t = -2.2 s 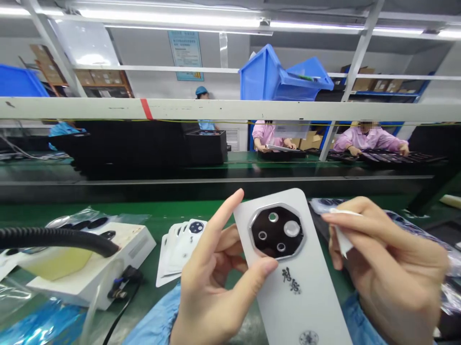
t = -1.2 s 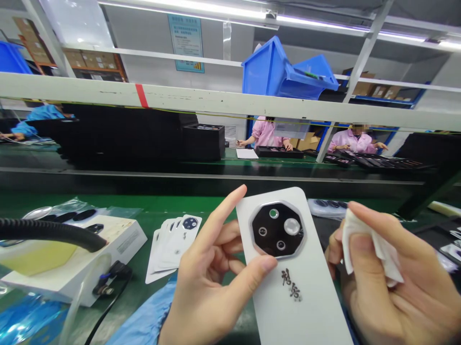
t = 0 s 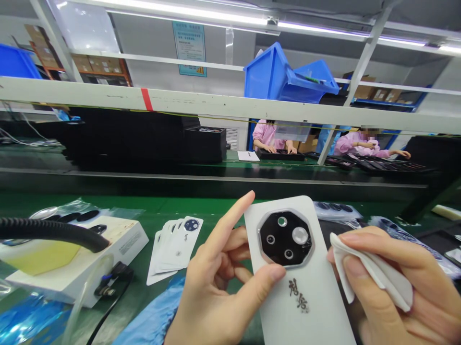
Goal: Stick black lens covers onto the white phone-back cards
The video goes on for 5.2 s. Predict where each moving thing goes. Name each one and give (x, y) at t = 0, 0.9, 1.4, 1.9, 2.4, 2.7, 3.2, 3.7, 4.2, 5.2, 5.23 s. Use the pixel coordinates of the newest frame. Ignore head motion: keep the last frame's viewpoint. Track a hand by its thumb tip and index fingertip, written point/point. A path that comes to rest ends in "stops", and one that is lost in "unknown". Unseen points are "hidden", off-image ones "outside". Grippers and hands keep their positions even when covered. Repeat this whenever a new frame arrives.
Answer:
white phone-back card: (299, 297) (298, 294) (298, 295) (297, 296) (300, 304) (302, 306) (301, 305) (297, 296) (290, 291) (282, 286) (282, 286)
white wiping cloth: (370, 271) (367, 269) (368, 271) (367, 271) (376, 280) (379, 282) (377, 284) (338, 292) (319, 278) (312, 267) (312, 267)
left hand: (278, 257)/(246, 193) (279, 259)/(254, 197) (279, 259)/(253, 196) (279, 260)/(251, 195) (277, 260)/(244, 194) (280, 258)/(248, 194) (279, 260)/(245, 195) (277, 260)/(250, 195) (272, 260)/(248, 195) (263, 259)/(245, 198) (263, 258)/(245, 199)
right hand: (339, 249)/(342, 241) (338, 243)/(339, 238) (335, 250)/(339, 241) (338, 247)/(342, 240) (342, 261)/(352, 246) (341, 261)/(354, 248) (337, 259)/(347, 245) (315, 281)/(304, 265) (320, 268)/(290, 264) (307, 265)/(276, 253) (308, 265)/(277, 253)

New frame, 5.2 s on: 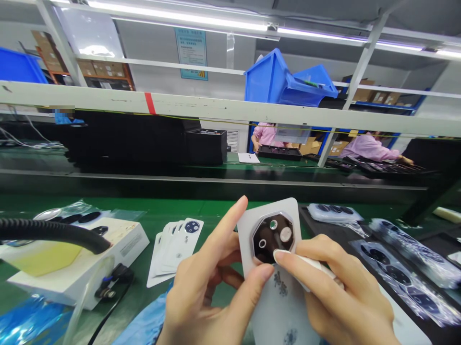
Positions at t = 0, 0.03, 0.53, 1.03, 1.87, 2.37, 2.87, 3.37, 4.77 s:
white phone-back card: (281, 285) (281, 285) (288, 290) (292, 304) (288, 287) (266, 313) stops
white wiping cloth: (311, 268) (312, 268) (317, 270) (349, 290) (291, 306) (278, 310) (277, 314) stops
black octagonal lens cover: hidden hidden hidden hidden hidden (258, 246) (258, 246) (261, 245) (259, 273)
left hand: (263, 259)/(245, 200) (263, 259)/(245, 200) (266, 259)/(250, 203) (273, 258)/(241, 194) (272, 258)/(256, 207) (256, 290)/(250, 263) (265, 251)/(252, 242) (262, 243)/(257, 236) (257, 290)/(264, 260)
right hand: (306, 266)/(276, 254) (307, 266)/(276, 254) (313, 269)/(280, 267) (313, 273)/(313, 269) unknown

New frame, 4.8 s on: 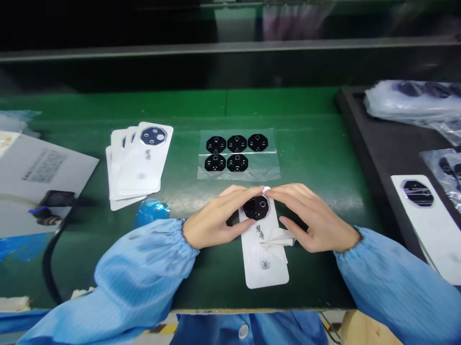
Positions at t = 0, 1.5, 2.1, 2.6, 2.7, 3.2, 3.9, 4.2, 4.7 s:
right hand: (283, 218)/(265, 195) (282, 221)/(264, 193) (282, 222)/(263, 190) (280, 221)/(263, 188) (280, 221)/(263, 188) (280, 220)/(264, 190) (281, 222)/(262, 208) stops

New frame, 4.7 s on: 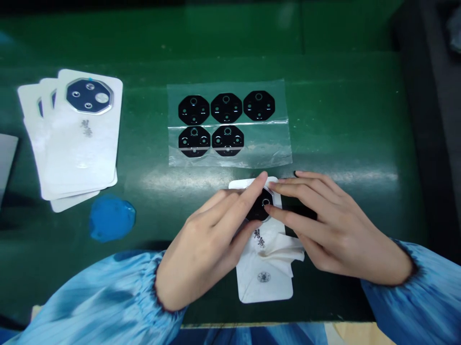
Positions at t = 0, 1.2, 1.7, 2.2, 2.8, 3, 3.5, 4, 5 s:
white phone-back card: (261, 240) (261, 240) (261, 248) (257, 247) (259, 256) (258, 247) outside outside outside
white wiping cloth: (282, 249) (282, 249) (335, 190) (305, 234) (305, 231) (298, 219) outside outside (299, 172)
black octagonal lens cover: (259, 205) (249, 206) (254, 218) (246, 215) (243, 216) (243, 210) outside outside outside
white phone-back card: (86, 129) (86, 129) (86, 129) (86, 129) (86, 129) (86, 129) (86, 129) (86, 129) (57, 127)
blue protective film: (89, 96) (89, 96) (89, 96) (89, 96) (89, 96) (89, 96) (89, 96) (89, 96) (34, 73)
left hand: (256, 222)/(268, 175) (256, 237)/(250, 171) (249, 230)/(246, 168) (260, 237)/(237, 186) (237, 207)/(239, 186) (224, 201)/(235, 183) (244, 223)/(249, 198) (248, 223)/(256, 213) (7, 109)/outside
right hand: (295, 223)/(267, 211) (275, 230)/(253, 197) (312, 203)/(316, 188) (264, 243)/(275, 245) (267, 242)/(271, 245) (265, 230)/(266, 230) outside outside (272, 186)/(269, 172)

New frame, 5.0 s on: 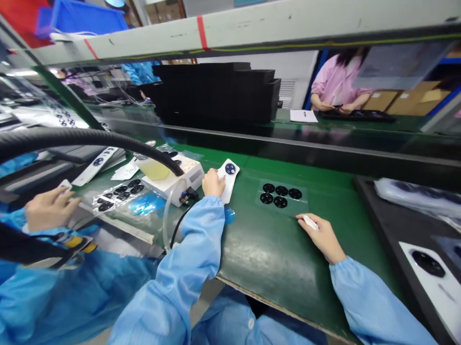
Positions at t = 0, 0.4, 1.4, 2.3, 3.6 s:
white wiping cloth: (310, 222) (316, 231) (306, 244) stops
white phone-back card: (226, 181) (286, 250) (287, 261) stops
blue protective film: (230, 169) (290, 227) (290, 236) (292, 237) (225, 213)
left hand: (225, 175)/(219, 170) (284, 242)/(281, 215) (289, 226)/(293, 228) (289, 232)/(290, 237) (251, 220)/(252, 215)
right hand: (298, 219)/(296, 219) (301, 232)/(304, 214) (292, 254)/(299, 226) (292, 253)/(298, 226) (296, 254)/(299, 225)

